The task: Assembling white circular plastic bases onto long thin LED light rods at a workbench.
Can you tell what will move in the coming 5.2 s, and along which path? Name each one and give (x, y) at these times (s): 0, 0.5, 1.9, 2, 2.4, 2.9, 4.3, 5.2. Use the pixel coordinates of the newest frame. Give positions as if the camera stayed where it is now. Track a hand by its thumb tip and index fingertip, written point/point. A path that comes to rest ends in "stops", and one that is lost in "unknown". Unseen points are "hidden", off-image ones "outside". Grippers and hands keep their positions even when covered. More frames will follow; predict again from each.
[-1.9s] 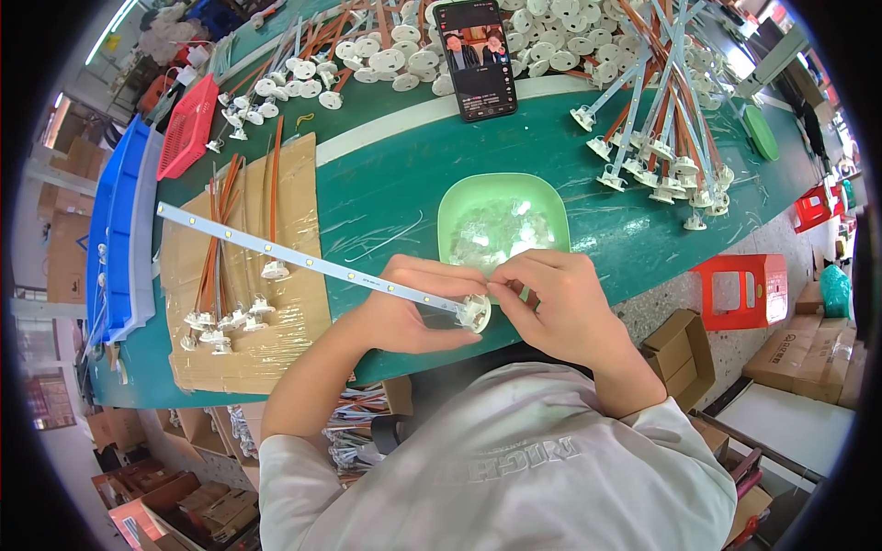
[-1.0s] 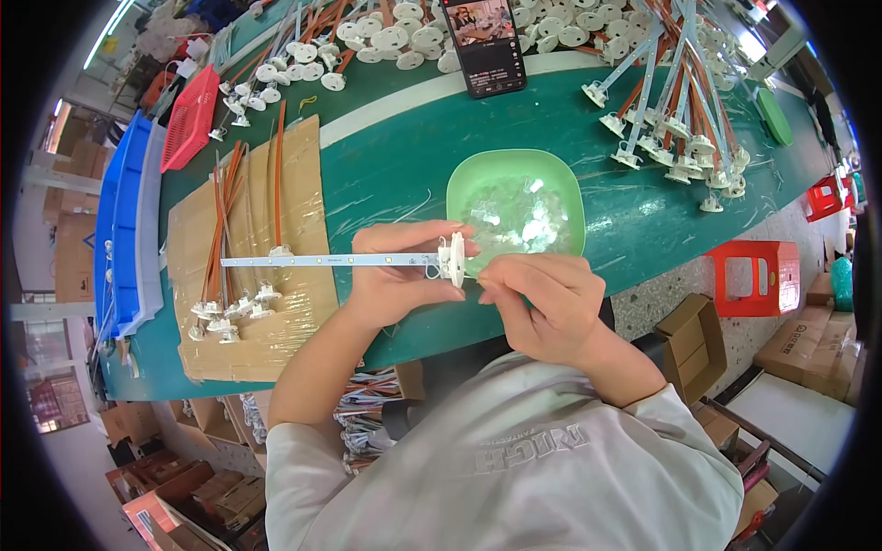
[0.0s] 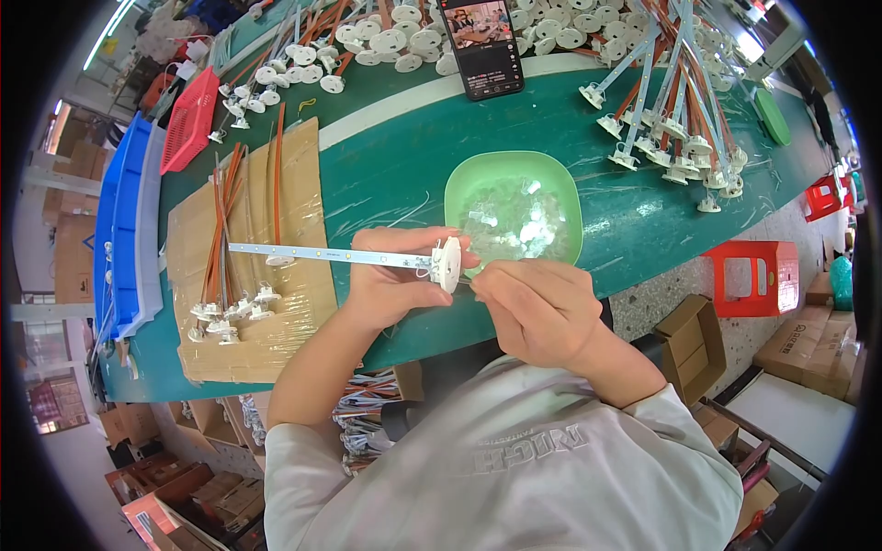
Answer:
LED light rod with round white base: (347, 256) (348, 258) (288, 162) (282, 136) (283, 170) (279, 178) stops
LED light rod with round white base: hidden hidden hidden hidden hidden hidden (757, 132) (422, 126)
left hand: (439, 317)/(449, 226) (453, 323)/(462, 238) (399, 215)/(378, 162) (364, 203)/(347, 174) (315, 228)/(291, 234) (393, 166)/(375, 180) (428, 173)/(416, 192) (490, 302)/(495, 241)
right hand: (489, 281)/(481, 276) (486, 281)/(483, 279) (540, 235)/(541, 227) (599, 204)/(602, 197) (660, 167)/(666, 158) (704, 163)/(711, 155) (757, 122)/(757, 126) (497, 303)/(500, 283)

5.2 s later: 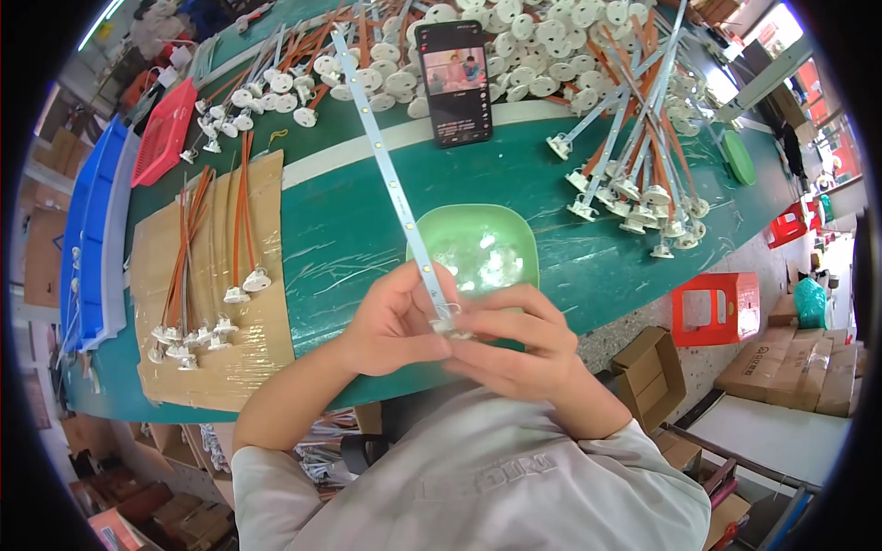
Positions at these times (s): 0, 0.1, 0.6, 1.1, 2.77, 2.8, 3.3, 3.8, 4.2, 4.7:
LED light rod with round white base: (390, 179) (398, 181) (383, 195) (377, 193) (280, 257) (280, 258) (268, 245) (262, 217) (287, 203) (292, 205)
left hand: (447, 352)/(454, 294) (451, 362)/(455, 293) (434, 359)/(449, 288) (442, 345)/(444, 281) (455, 321)/(456, 275) (455, 321)/(457, 275) (456, 324)/(465, 289) (448, 314)/(451, 267) (449, 318)/(455, 267) (453, 322)/(463, 270)
right hand: (454, 353)/(457, 337) (465, 347)/(470, 341) (481, 326)/(472, 327) (468, 323)/(468, 317) (482, 262)/(479, 250) (482, 263)/(479, 252) (476, 276)/(482, 269) (479, 271)/(474, 261) (472, 272)/(469, 260) (476, 267)/(476, 262)

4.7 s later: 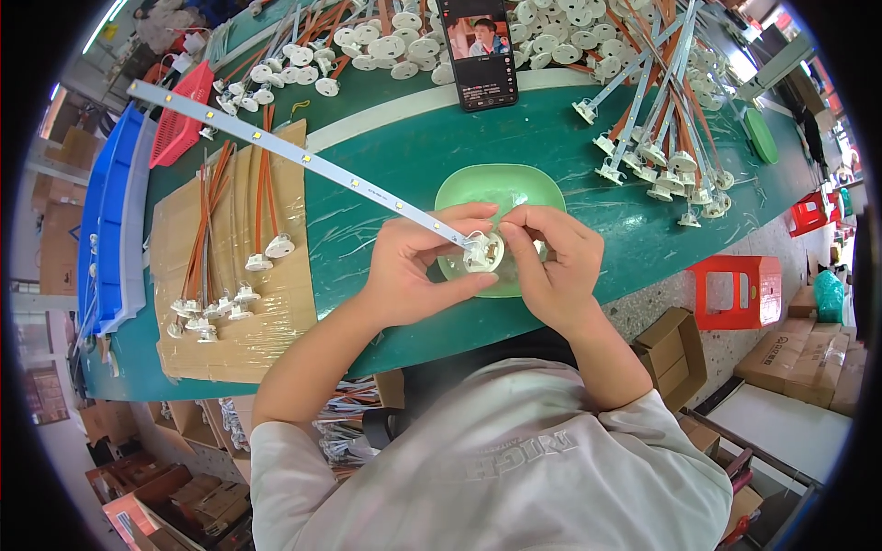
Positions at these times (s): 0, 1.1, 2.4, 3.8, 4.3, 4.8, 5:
LED light rod with round white base: (317, 164) (297, 208) (344, 237) hidden hidden (232, 210) (232, 210)
LED light rod with round white base: hidden hidden hidden (702, 118) (703, 107) (685, 93) (689, 119)
left hand: (483, 283)/(493, 228) (476, 288)/(483, 219) (466, 304)/(479, 224) (260, 203)/(248, 202) (233, 241)/(209, 232) (416, 187)/(406, 191) (402, 190)/(393, 196)
right hand: (506, 226)/(506, 221) (524, 234)/(528, 228) (487, 268)/(483, 267) (682, 258)/(681, 260) (715, 144)/(719, 132) (685, 134)/(693, 137) (693, 154)/(697, 153)

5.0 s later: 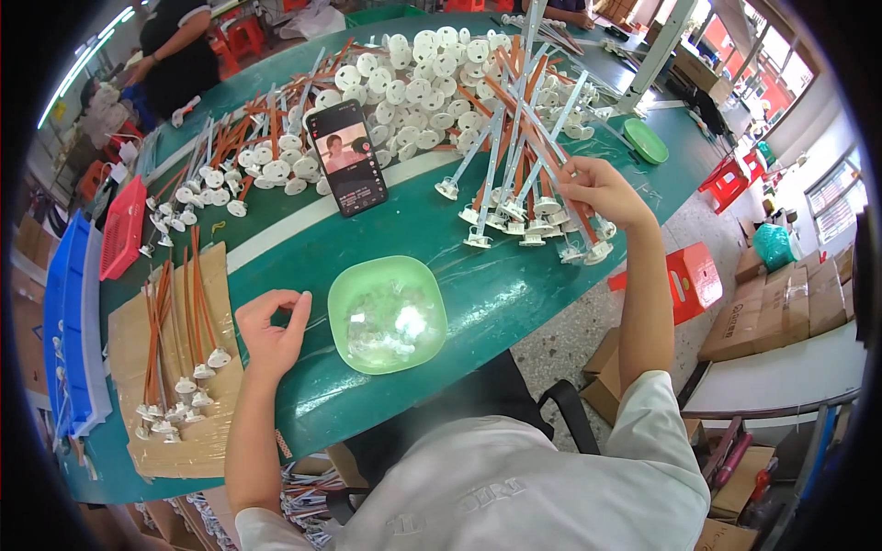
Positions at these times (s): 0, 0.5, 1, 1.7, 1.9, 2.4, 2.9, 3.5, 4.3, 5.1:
LED light rod with round white base: (547, 163) (577, 162) (572, 194) (423, 228) (401, 238) (310, 265) (311, 249) (143, 442) (109, 464) (83, 463)
left hand: (304, 295)/(298, 302) (307, 299)/(301, 306) (313, 305)/(306, 311) (382, 378)/(378, 339) (360, 377)/(364, 327) (356, 385)/(368, 345) (363, 375)/(365, 328) (210, 462)/(193, 447) (131, 442)/(131, 437) (115, 427)/(108, 422)
right hand: (559, 192)/(565, 189) (589, 200)/(590, 195) (581, 237)/(576, 243) (376, 303)/(418, 320) (372, 341)/(386, 321) (377, 361)/(371, 361) (375, 359)/(368, 357) (297, 468)/(274, 442) (296, 453)/(262, 434) (327, 470)/(304, 451)

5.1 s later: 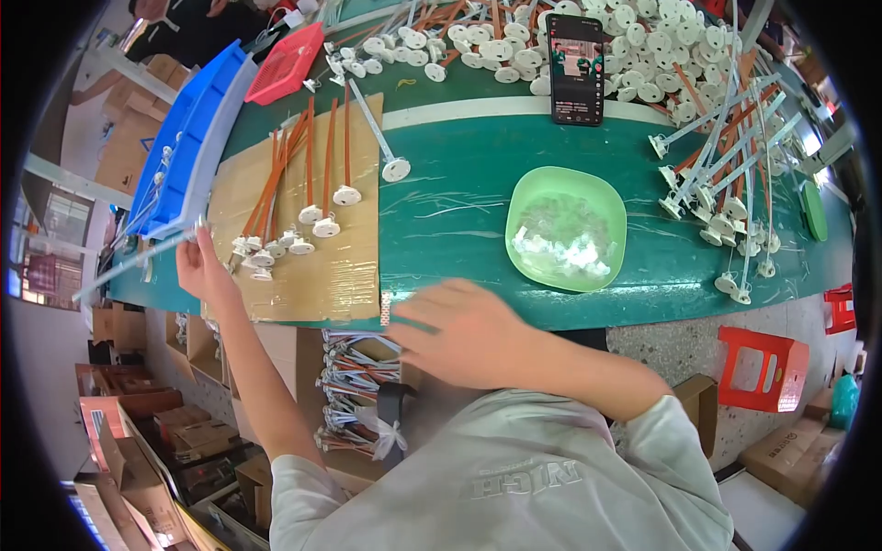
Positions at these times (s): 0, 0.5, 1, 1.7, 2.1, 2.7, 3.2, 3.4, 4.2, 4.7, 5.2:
LED light rod with round white base: (141, 258) (429, 81) (360, 79) (270, 72) (447, 96) (451, 150) (429, 154) (422, 155) (424, 162) (431, 165) (431, 170)
LED light rod with round white base: (375, 128) (375, 128) (361, 131) (340, 136) (339, 168) stops
left hand: (199, 232)/(194, 226) (535, 166)/(521, 129) (404, 156)/(379, 146) (375, 160)/(348, 146) (537, 200)/(525, 154) (550, 264)/(561, 197) (554, 253)/(560, 193) (547, 253)/(556, 193) stops
right hand: (418, 357)/(407, 326) (567, 254)/(555, 244) (563, 231)/(561, 224) (556, 221)/(553, 213) (556, 231)/(548, 224) (572, 190)/(566, 181) (572, 191)/(569, 186) (566, 199)/(562, 195) (567, 195)/(566, 188) stops

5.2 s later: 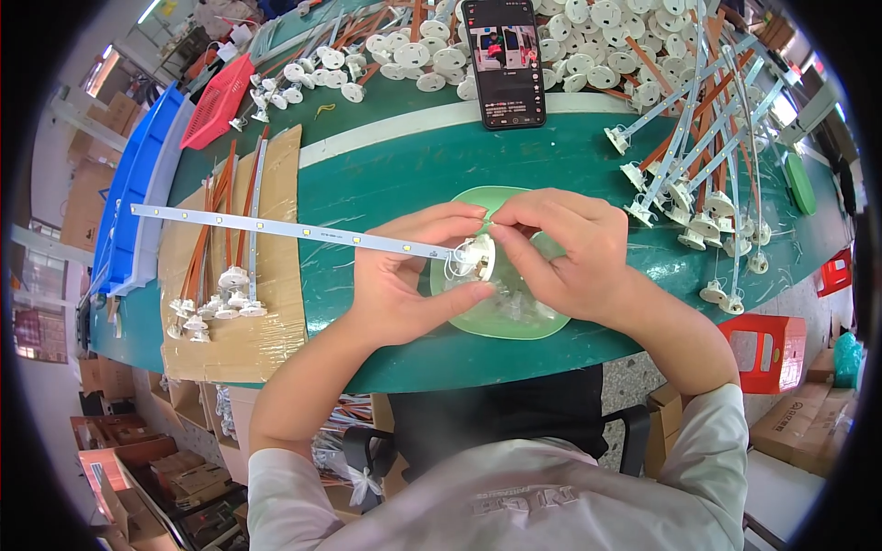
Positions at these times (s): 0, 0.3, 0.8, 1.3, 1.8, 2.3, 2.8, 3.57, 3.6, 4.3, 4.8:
LED light rod with round white base: (306, 231) (297, 236) (334, 257) (343, 245) (345, 210) (254, 123) (241, 210) (248, 214) stops
left hand: (482, 297)/(480, 225) (484, 293)/(483, 229) (453, 302)/(440, 215) (450, 290)/(441, 219) (444, 273)/(446, 212) (353, 173)/(319, 136) (279, 281)/(261, 249) (313, 298)/(297, 265) (316, 298)/(301, 266) (400, 237)/(396, 211) (287, 295)/(268, 268)
right hand: (501, 226)/(502, 219) (501, 229)/(502, 223) (504, 256)/(493, 252) (494, 272)/(483, 253) (484, 266)/(474, 257) (519, 128)/(512, 102) (552, 35)/(562, 14) (476, 110)/(535, 76) (478, 108)/(536, 78) (488, 109)/(545, 84) (514, 80)/(543, 59)

